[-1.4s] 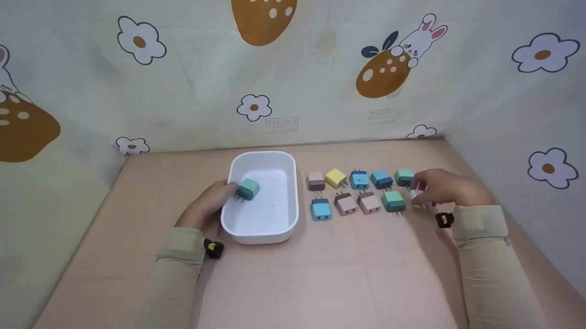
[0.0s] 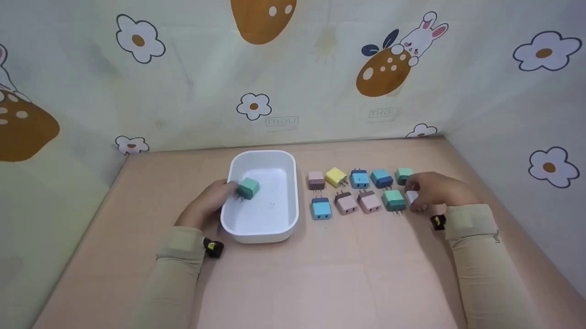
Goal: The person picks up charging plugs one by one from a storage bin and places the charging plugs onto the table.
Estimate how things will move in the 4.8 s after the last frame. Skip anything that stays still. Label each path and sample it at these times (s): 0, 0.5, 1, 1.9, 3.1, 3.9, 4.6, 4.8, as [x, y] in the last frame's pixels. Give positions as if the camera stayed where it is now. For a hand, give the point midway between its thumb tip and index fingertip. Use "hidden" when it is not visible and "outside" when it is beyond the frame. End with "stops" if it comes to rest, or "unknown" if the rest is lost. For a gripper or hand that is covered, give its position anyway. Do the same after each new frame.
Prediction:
green charging plug: [248, 188] [248, 188] [248, 188] [248, 188] [248, 188] [248, 188] [247, 199] [251, 200]
right hand: [404, 205] [405, 203] [405, 196] [397, 192] [319, 195] [244, 209] [241, 205] [245, 209]

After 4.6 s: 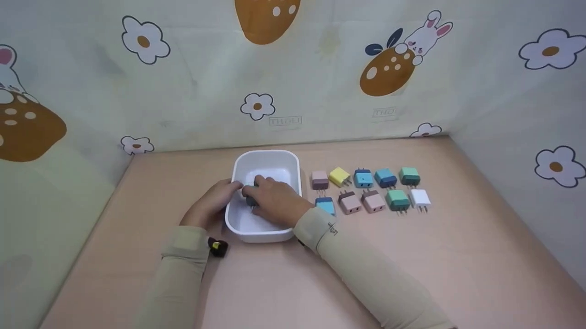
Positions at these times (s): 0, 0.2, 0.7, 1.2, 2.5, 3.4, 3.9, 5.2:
green charging plug: [251, 198] [255, 200] [254, 200] [256, 199] [281, 197] [311, 190] [321, 200] [325, 231]
right hand: [245, 204] [249, 209] [246, 210] [249, 208] [269, 201] [298, 192] [312, 203] [319, 244]

